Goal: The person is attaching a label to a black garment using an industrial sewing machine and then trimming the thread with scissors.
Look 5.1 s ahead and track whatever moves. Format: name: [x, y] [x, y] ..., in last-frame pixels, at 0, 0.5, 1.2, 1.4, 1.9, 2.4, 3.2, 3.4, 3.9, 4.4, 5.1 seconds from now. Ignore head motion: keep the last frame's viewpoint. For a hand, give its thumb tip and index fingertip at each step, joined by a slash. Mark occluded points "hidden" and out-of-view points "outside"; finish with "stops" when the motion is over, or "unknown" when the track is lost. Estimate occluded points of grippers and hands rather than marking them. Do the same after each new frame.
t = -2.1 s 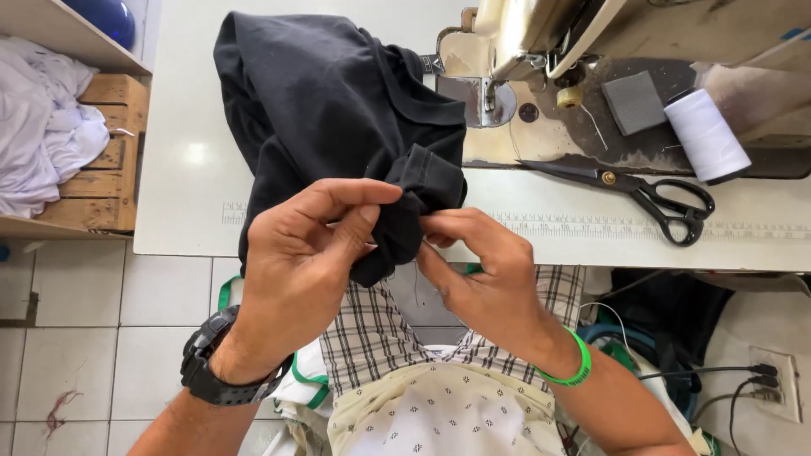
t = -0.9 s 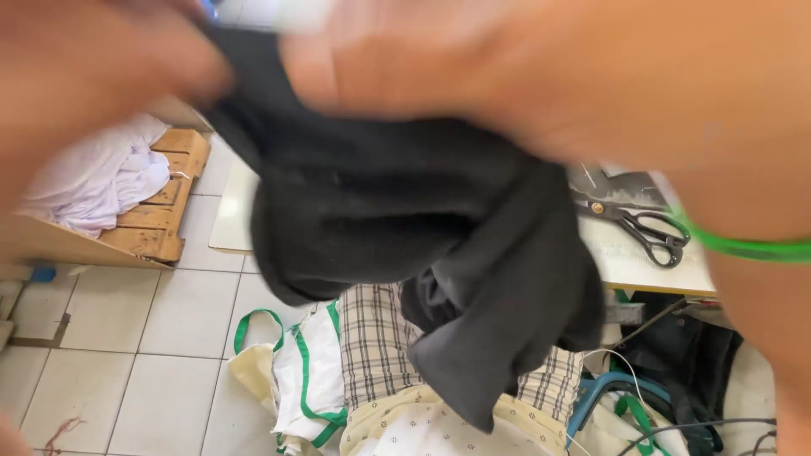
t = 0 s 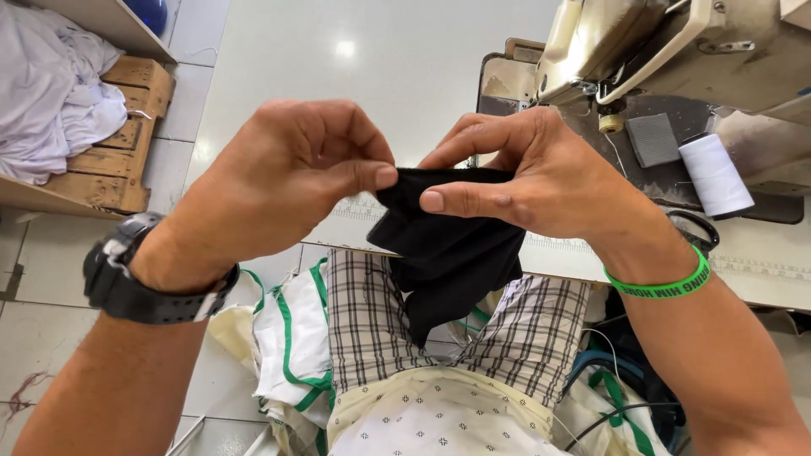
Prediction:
black garment: [454, 260] [460, 256] [472, 245] [472, 246] [486, 248] [502, 252] [498, 257] [495, 258] [479, 257] stops
left hand: [401, 179]/[393, 184] [425, 171]/[419, 164] [458, 199]/[460, 166] [451, 196]/[445, 181] [459, 215]/[451, 216] [489, 247]/[485, 227] [479, 239]/[473, 234] [472, 234]/[453, 218] [463, 223]/[462, 200] [458, 226]/[452, 216] [454, 219]/[457, 213]
right hand: [431, 198]/[425, 188] [439, 199]/[434, 187] [474, 187]/[468, 172] [478, 189]/[473, 173] [483, 191]/[478, 173] [537, 216]/[521, 220] [505, 224]/[498, 215] [498, 217]/[496, 213] [488, 217]/[496, 215] [484, 230]/[484, 228] [487, 223]/[485, 225]

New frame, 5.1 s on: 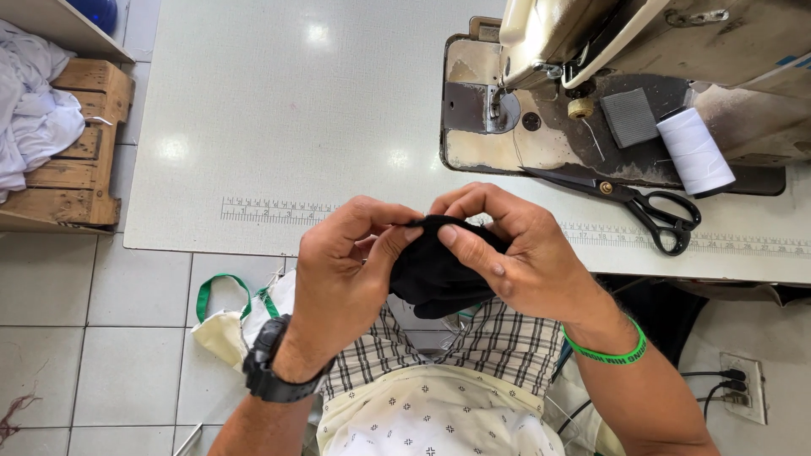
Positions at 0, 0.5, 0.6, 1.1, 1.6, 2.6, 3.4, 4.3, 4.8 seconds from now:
black garment: [437, 272] [437, 273] [435, 273] [392, 153] [253, 13] [395, 201] [390, 179] stops
left hand: [412, 229]/[415, 222] [404, 224]/[400, 217] [401, 225]/[399, 217] [319, 180]/[300, 163] outside [418, 311]/[416, 333] [425, 299]/[431, 290] [425, 311]/[421, 317] [417, 299]/[427, 289]
right hand: [448, 231]/[447, 232] [436, 237]/[438, 226] [436, 235]/[436, 225] [440, 167]/[450, 153] [495, 198]/[477, 198] [476, 297]/[465, 297] [442, 290]/[460, 279] [470, 293]/[468, 286] [467, 297]/[465, 288]

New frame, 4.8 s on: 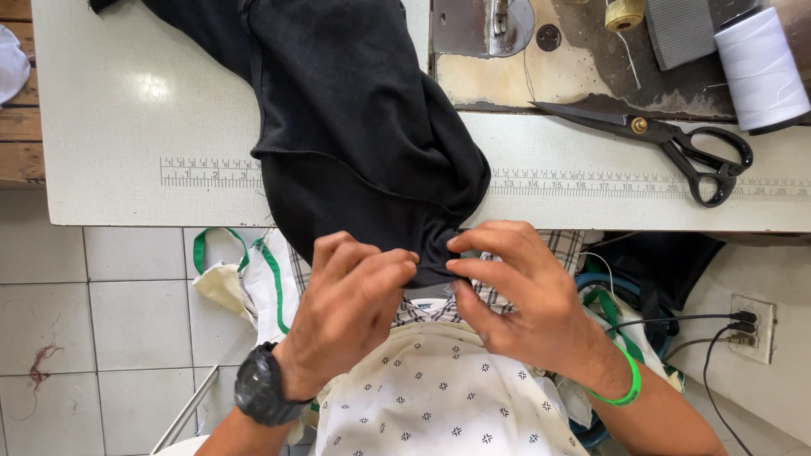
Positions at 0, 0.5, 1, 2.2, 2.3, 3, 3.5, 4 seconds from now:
black garment: [355, 127] [346, 116] [346, 103] [348, 88] [346, 87] [347, 87] [350, 84] [349, 91]
left hand: [396, 276]/[407, 265] [377, 189]/[383, 180] [382, 183]/[391, 177] [426, 211]/[410, 196] [418, 206]/[413, 198] [430, 198]/[426, 183] [389, 189]/[399, 172] [383, 213]/[371, 180]
right hand: [456, 275]/[453, 265] [461, 194]/[447, 186] [440, 208]/[437, 185] [439, 192]/[433, 205] [438, 191]/[432, 206] [444, 189]/[464, 227] [453, 197]/[439, 214] [460, 254]/[465, 213]

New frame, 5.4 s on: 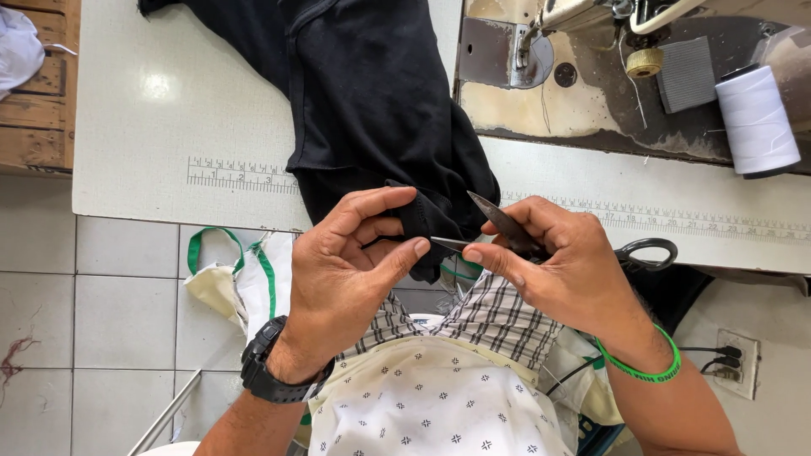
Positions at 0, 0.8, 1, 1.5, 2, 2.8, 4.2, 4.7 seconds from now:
black tailor's scissors: [539, 250] [534, 249] [531, 249] [528, 251] [535, 250] [538, 249] [659, 167] [659, 167]
left hand: [426, 245]/[411, 195] [441, 255]/[423, 207] [430, 246]/[418, 209] [433, 248]/[417, 207] [438, 253]/[429, 212] [440, 263]/[433, 219] [452, 263]/[439, 211] [446, 264]/[430, 208]
right hand: [471, 256]/[491, 249] [461, 252]/[485, 243] [458, 251]/[482, 242] [453, 251]/[478, 241] [465, 252]/[489, 243] [471, 256]/[494, 244] [449, 234]/[457, 237] [468, 224]/[467, 238]

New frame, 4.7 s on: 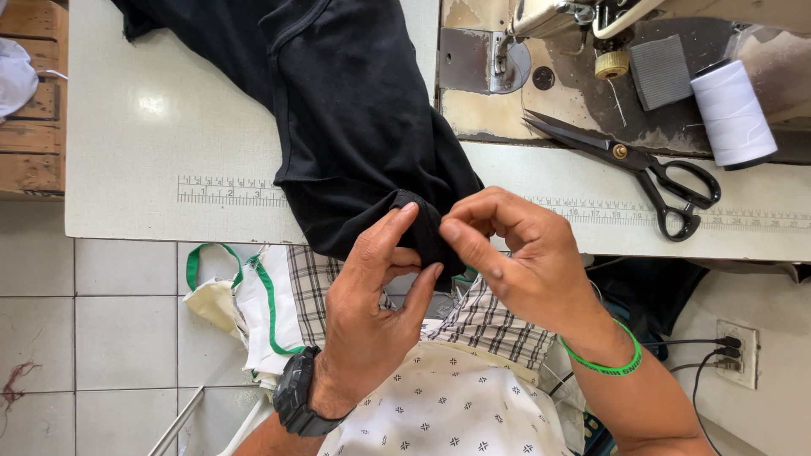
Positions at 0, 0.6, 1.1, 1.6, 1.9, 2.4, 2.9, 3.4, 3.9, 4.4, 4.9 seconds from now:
black garment: [357, 120] [358, 124] [358, 124] [359, 123] [362, 119] [358, 114] [347, 91] [336, 100] [339, 140] stops
left hand: [431, 267]/[410, 213] [426, 259]/[397, 202] [427, 262]/[402, 202] [427, 264]/[399, 202] [425, 264]/[386, 194] [376, 214]/[333, 136] [374, 159]/[346, 154] [295, 201]/[307, 191] [358, 269]/[349, 260] [322, 267]/[309, 241] [330, 255]/[334, 258]
right hand: [449, 227]/[450, 240] [459, 234]/[458, 246] [505, 221]/[498, 228] [639, 197]/[612, 191] [506, 183]/[501, 155] [448, 231]/[438, 197] [429, 160]/[428, 138] [431, 200]/[423, 183] [411, 273]/[386, 274] [405, 275]/[390, 258] [400, 292]/[389, 282]

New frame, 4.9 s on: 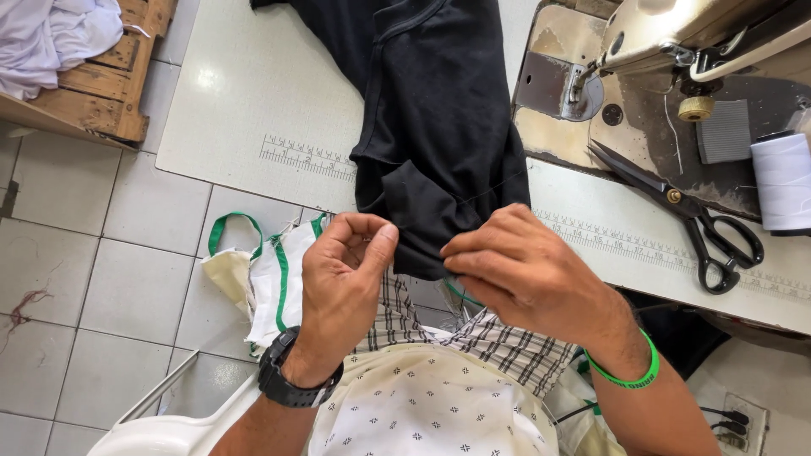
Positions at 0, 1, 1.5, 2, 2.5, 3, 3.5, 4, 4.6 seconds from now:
black garment: [431, 127] [430, 121] [404, 79] [413, 86] [417, 69] [427, 67] [438, 84] [448, 129] [451, 125]
left hand: [396, 231]/[397, 236] [359, 249]/[383, 230] [335, 121]/[360, 112] [390, 167]/[386, 142] [422, 118]/[423, 98] [454, 164]/[457, 121] [485, 224]/[484, 208] [510, 288]/[508, 285] [513, 279]/[507, 282]
right hand: [460, 275]/[452, 264] [471, 261]/[461, 240] [464, 181]/[471, 174] [461, 181]/[464, 167] [474, 163]/[475, 165] [484, 169]/[484, 159] [527, 221]/[528, 207] [557, 266]/[543, 265] [560, 257]/[548, 258]

